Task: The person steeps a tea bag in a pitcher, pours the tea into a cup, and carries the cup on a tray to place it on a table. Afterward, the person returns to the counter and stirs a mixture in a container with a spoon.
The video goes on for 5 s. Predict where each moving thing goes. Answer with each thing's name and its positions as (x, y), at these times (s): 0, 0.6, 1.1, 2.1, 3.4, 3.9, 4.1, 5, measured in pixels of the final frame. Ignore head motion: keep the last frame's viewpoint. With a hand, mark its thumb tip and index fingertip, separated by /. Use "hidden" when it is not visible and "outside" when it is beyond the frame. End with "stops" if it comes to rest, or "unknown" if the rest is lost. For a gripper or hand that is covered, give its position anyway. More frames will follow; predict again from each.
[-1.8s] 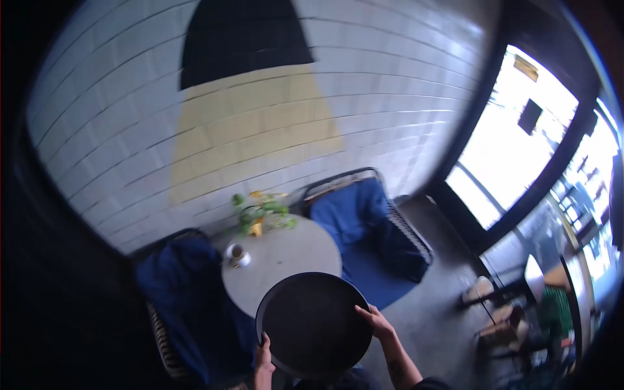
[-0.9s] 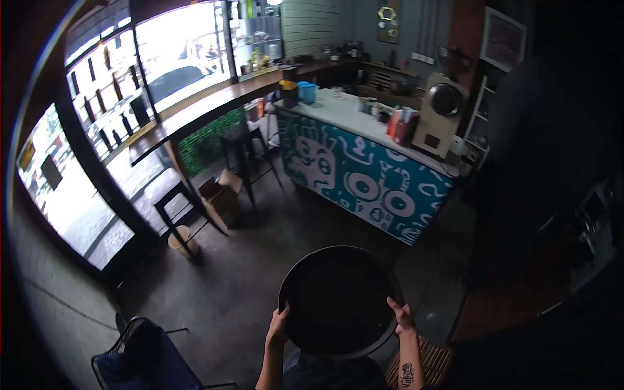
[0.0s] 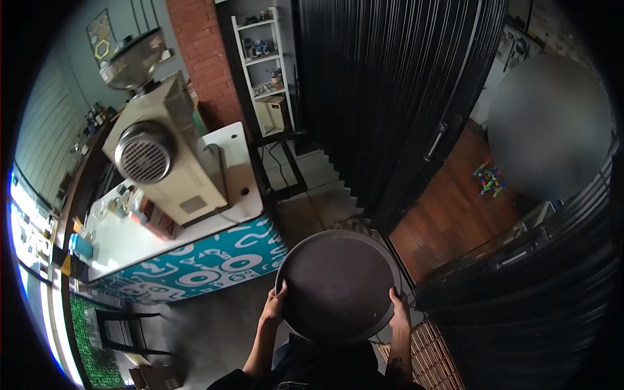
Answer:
round dark serving tray: (338, 287) (350, 160) (317, 104) (232, 92) (174, 112) (172, 109) (171, 109) hidden
left hand: (285, 280)/(292, 287) (311, 176)/(314, 181) (289, 110)/(293, 112) (224, 107)/(227, 108) (164, 121)/(162, 129) (163, 119)/(162, 125) (160, 123)/(160, 127) (128, 162)/(128, 165)
right hand: (391, 288)/(388, 285) (386, 156)/(386, 157) (345, 103)/(346, 107) (239, 82)/(238, 86) (190, 106)/(192, 106) (189, 102)/(189, 101) (173, 106)/(174, 106) (131, 165)/(132, 166)

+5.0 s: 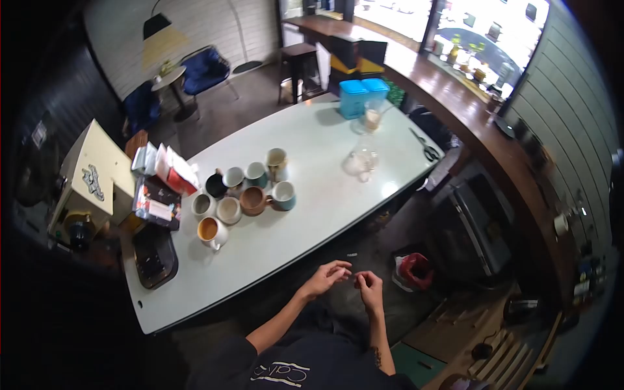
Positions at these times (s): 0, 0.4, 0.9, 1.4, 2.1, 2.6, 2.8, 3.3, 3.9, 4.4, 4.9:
small clear glass pitcher: (363, 162) (363, 162) (363, 162) (367, 151) (338, 153) (336, 149) (336, 149) (339, 149) (338, 151) (335, 155) (335, 148)
clear plastic cup of beige mixture: (372, 116) (372, 116) (372, 116) (372, 116) (372, 116) (372, 116) (372, 116) (372, 116) (376, 110) (377, 120) (373, 139)
metal spoon: hidden (389, 110) (389, 110) (389, 110) (389, 110) (389, 110) (389, 110) (389, 110) (390, 109) (391, 121) (390, 143)
left hand: (343, 270)/(349, 265) (287, 245)/(288, 238) (293, 196)/(273, 179) (294, 186)/(273, 175) (285, 169)/(277, 164) (345, 178)/(341, 168) (354, 175)/(351, 168) (353, 167)/(351, 166) (337, 165)/(339, 174) (330, 165)/(332, 173) (332, 159)/(329, 160)
right hand: (359, 274)/(356, 275) (315, 247)/(313, 248) (370, 176)/(370, 175) (369, 160)/(371, 169) (340, 166)/(342, 174) (362, 173)/(363, 172) (382, 179)/(382, 180) (388, 149)/(391, 147) (370, 114)/(381, 104) (371, 127)/(381, 116) (366, 151)/(378, 136)

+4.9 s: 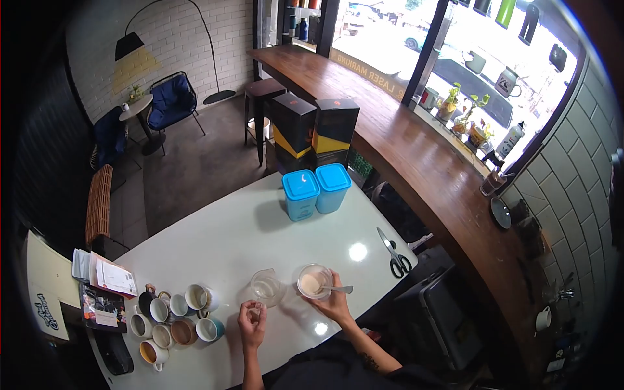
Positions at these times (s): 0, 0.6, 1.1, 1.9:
metal spoon: (336, 289) (330, 295) (315, 294) (327, 300)
left hand: (260, 306)/(258, 303) (263, 310)/(265, 314) stops
right hand: (304, 296)/(325, 269) (332, 295)/(330, 292) (328, 303)/(324, 299) (336, 304)/(335, 304)

